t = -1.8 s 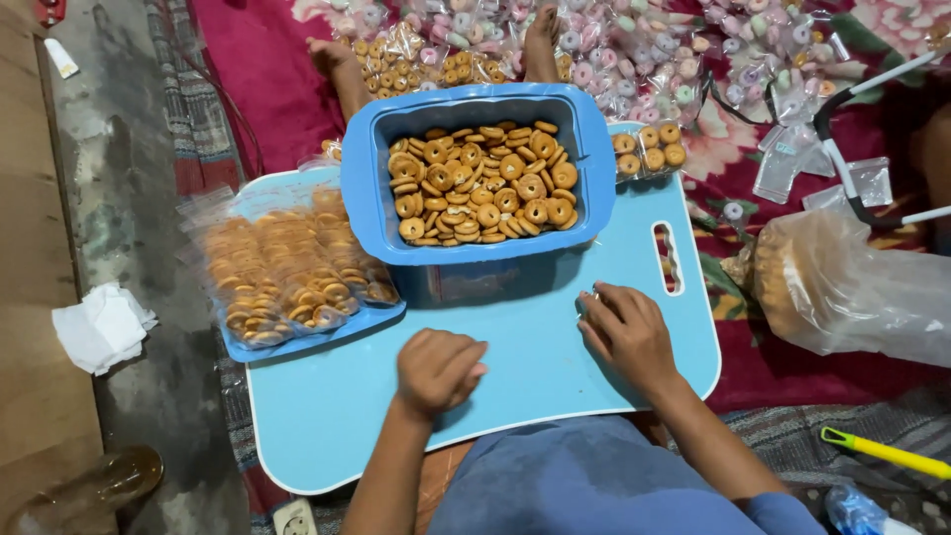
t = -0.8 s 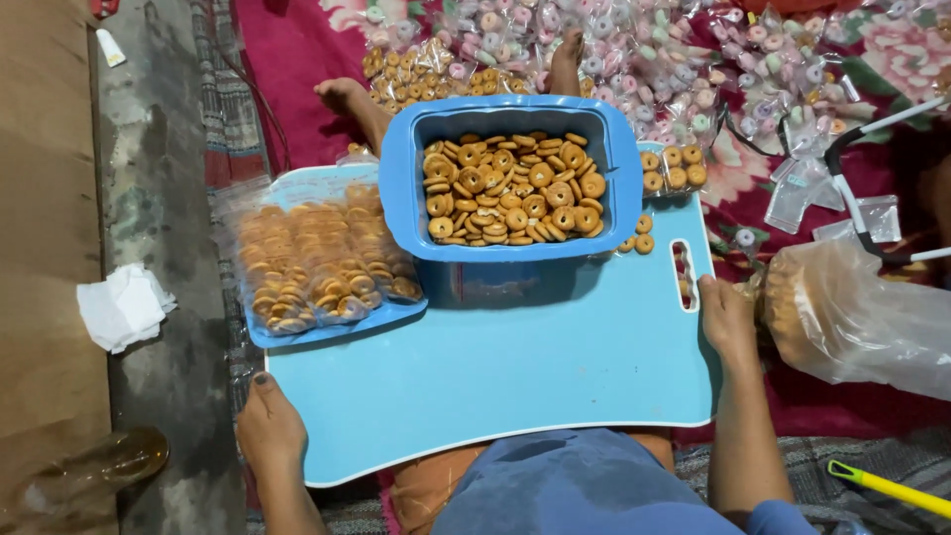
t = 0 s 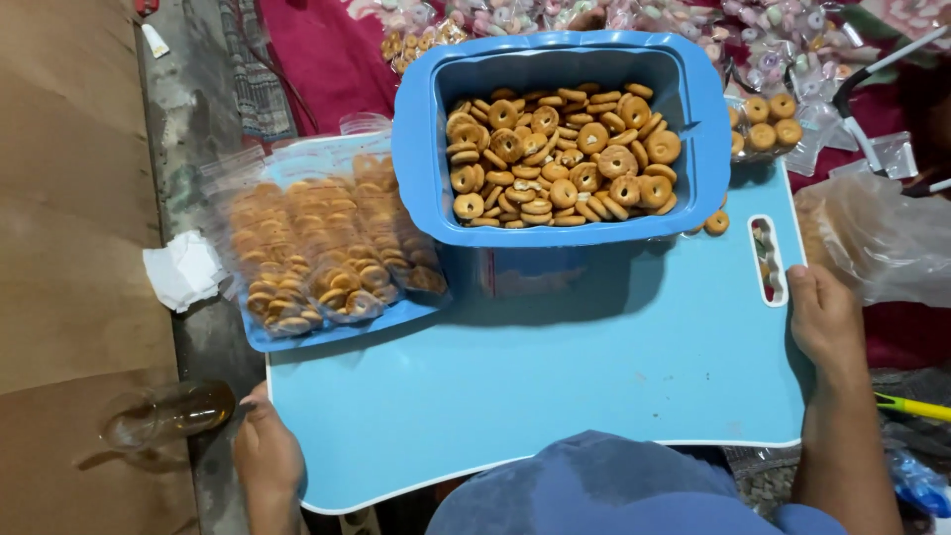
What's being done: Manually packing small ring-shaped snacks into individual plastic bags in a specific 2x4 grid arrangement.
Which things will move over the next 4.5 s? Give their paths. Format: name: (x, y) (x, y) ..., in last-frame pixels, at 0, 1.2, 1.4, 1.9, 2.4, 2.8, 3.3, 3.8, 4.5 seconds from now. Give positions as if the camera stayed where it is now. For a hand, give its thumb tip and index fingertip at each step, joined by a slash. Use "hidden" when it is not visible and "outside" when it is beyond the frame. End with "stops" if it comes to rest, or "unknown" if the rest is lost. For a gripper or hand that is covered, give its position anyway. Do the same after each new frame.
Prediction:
light blue lap table: (528, 297) (503, 302) (501, 303) (502, 309) (512, 294) stops
blue tub of ring biscuits: (560, 141) (560, 141) (560, 141) (560, 141) (560, 141) (526, 146) (499, 107) (510, 93) (510, 93)
small clear bag of ring biscuits: hidden hidden hidden hidden hidden (529, 350) (529, 327) (520, 259) (522, 259)
left hand: (243, 392)/(283, 378) (244, 405)/(284, 415) (250, 403)/(274, 404) (258, 379)/(243, 375) (384, 264)/(372, 274) (515, 333)/(509, 341) (529, 319)/(528, 319) (520, 258)/(486, 219) (503, 242)/(475, 220)
right hand: (801, 272)/(789, 284) (774, 260)/(761, 262) (758, 259)/(748, 260) (758, 263)/(771, 227) (551, 343)/(549, 343) (580, 243)/(551, 262) (565, 204)/(521, 234) (511, 266)/(524, 249) (539, 232)/(544, 229)

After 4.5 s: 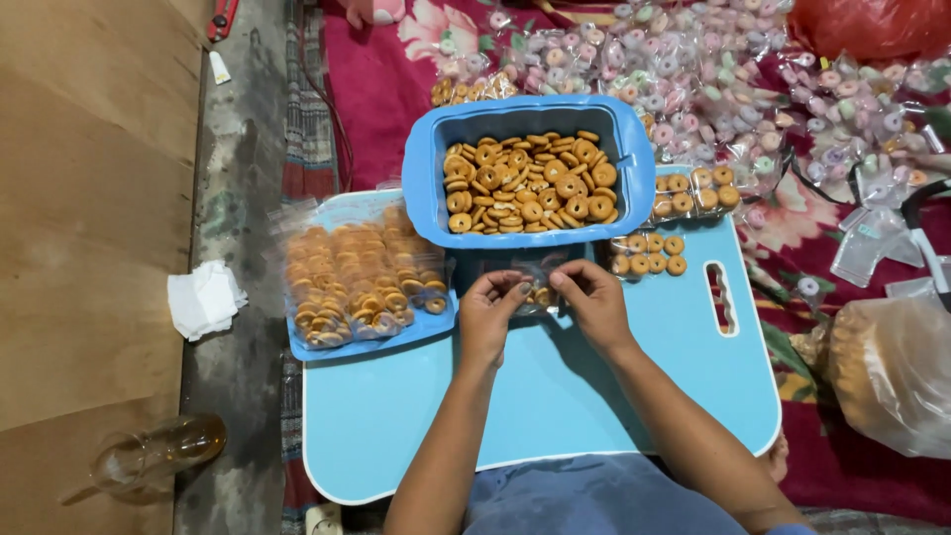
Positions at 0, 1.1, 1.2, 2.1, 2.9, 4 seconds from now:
small clear bag of ring biscuits: (538, 294) (534, 316) (536, 318) (548, 321) (519, 297) (514, 303)
left hand: (522, 279)/(502, 262) (532, 311)/(543, 275) (535, 300)/(543, 272) (543, 299)/(556, 284) (501, 282)/(510, 270) (507, 293)/(506, 273)
right hand: (552, 274)/(557, 271) (552, 281)/(549, 265) (551, 285)/(548, 267) (550, 275)/(558, 281) (799, 247)/(816, 241) (794, 293)/(801, 272)

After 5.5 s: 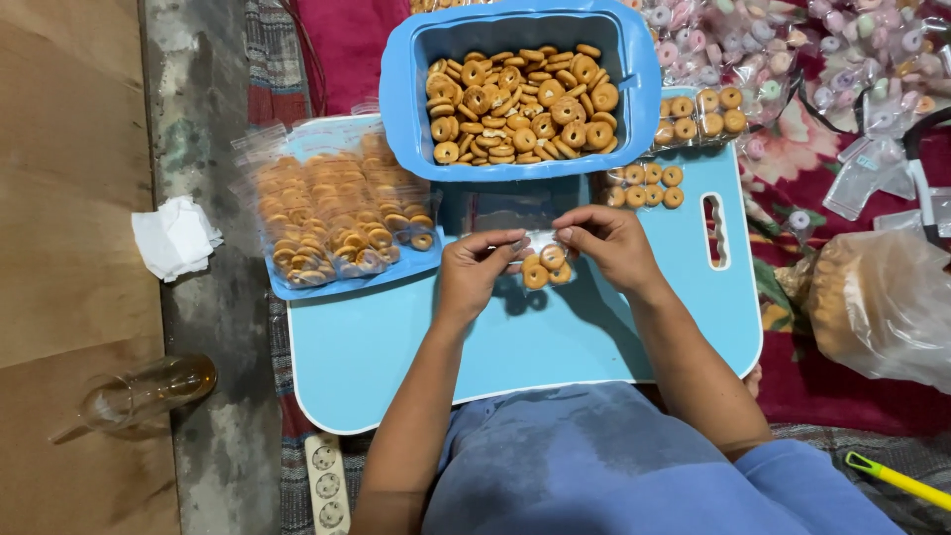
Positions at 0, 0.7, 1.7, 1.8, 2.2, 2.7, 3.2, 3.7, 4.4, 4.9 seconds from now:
small clear bag of ring biscuits: (544, 263) (536, 242) (526, 236) (531, 237) (530, 238) (531, 235) (534, 250) stops
left hand: (521, 246)/(519, 231) (536, 251)/(520, 215) (533, 254)/(514, 215) (536, 257)/(516, 217) (536, 260)/(516, 222) (537, 258)/(521, 231) (526, 240)/(522, 225) (522, 239)/(525, 229) (519, 237)/(519, 226) (514, 228)/(513, 218)
right hand: (561, 233)/(558, 224) (538, 261)/(548, 206) (532, 258)/(536, 229) (531, 257)/(535, 230) (535, 258)/(538, 234) (537, 250)/(539, 241) (539, 244)/(541, 238) (546, 226)/(544, 222) (553, 225)/(553, 219) (559, 218)/(557, 208)

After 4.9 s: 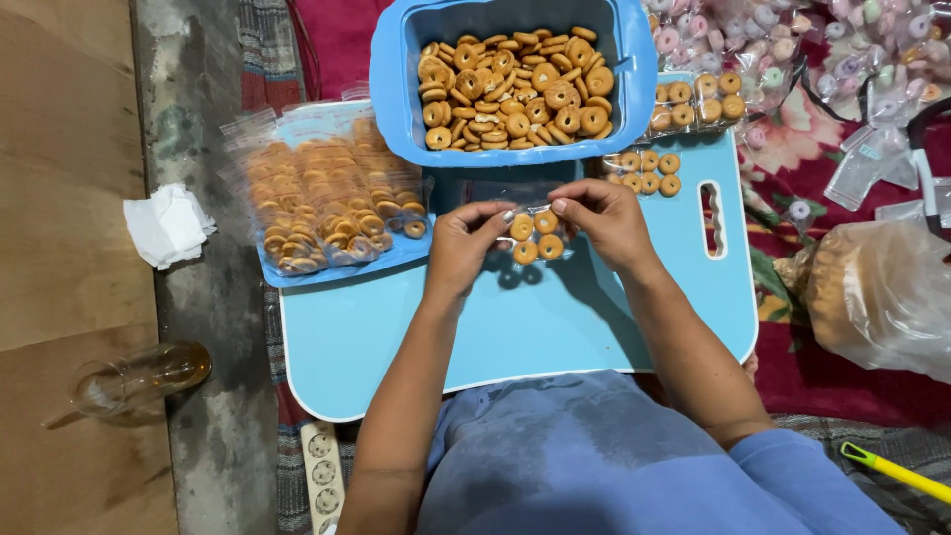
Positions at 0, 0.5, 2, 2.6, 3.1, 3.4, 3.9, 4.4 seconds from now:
blue tub of ring biscuits: (513, 77) (514, 66) (511, 60) (514, 91) (518, 98) stops
small clear bag of ring biscuits: (535, 235) (535, 188) (529, 162) (534, 192) (534, 303) (535, 307) (535, 302) (535, 271)
left hand: (511, 217)/(510, 207) (508, 165)/(510, 154) (505, 151)/(510, 143) (508, 189)/(514, 179) (507, 283)/(511, 278) (508, 288)/(512, 283) (508, 283)/(512, 278) (509, 251)/(512, 245)
right hand: (556, 206)/(555, 197) (558, 151)/(556, 141) (558, 138)/(555, 135) (558, 173)/(557, 170) (556, 277)/(552, 274) (556, 278)/(554, 277) (555, 276)/(554, 273) (556, 241)/(553, 238)

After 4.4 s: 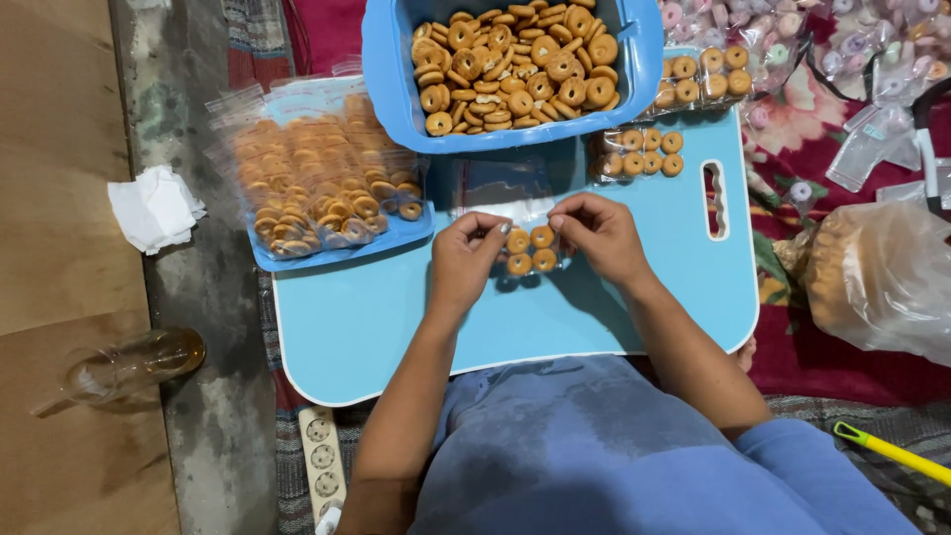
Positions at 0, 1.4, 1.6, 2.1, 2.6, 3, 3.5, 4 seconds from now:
blue tub of ring biscuits: (513, 61) (522, 111) (522, 115) (516, 124) stops
small clear bag of ring biscuits: (530, 248) (535, 204) (536, 206) (533, 259) (530, 265) (535, 269) (546, 250) (543, 229)
left hand: (504, 228)/(507, 222) (507, 197)/(515, 189) (509, 202)/(517, 195) (510, 247)/(514, 240) (506, 253)/(501, 247) (508, 255)/(506, 246) (513, 230)/(521, 216) (498, 214)/(519, 200)
right hand: (553, 218)/(550, 214) (563, 194)/(556, 199) (564, 196)/(558, 201) (561, 238)/(559, 235) (549, 240)/(546, 233) (557, 245)/(554, 235) (570, 222)/(567, 214) (587, 200)/(566, 199)

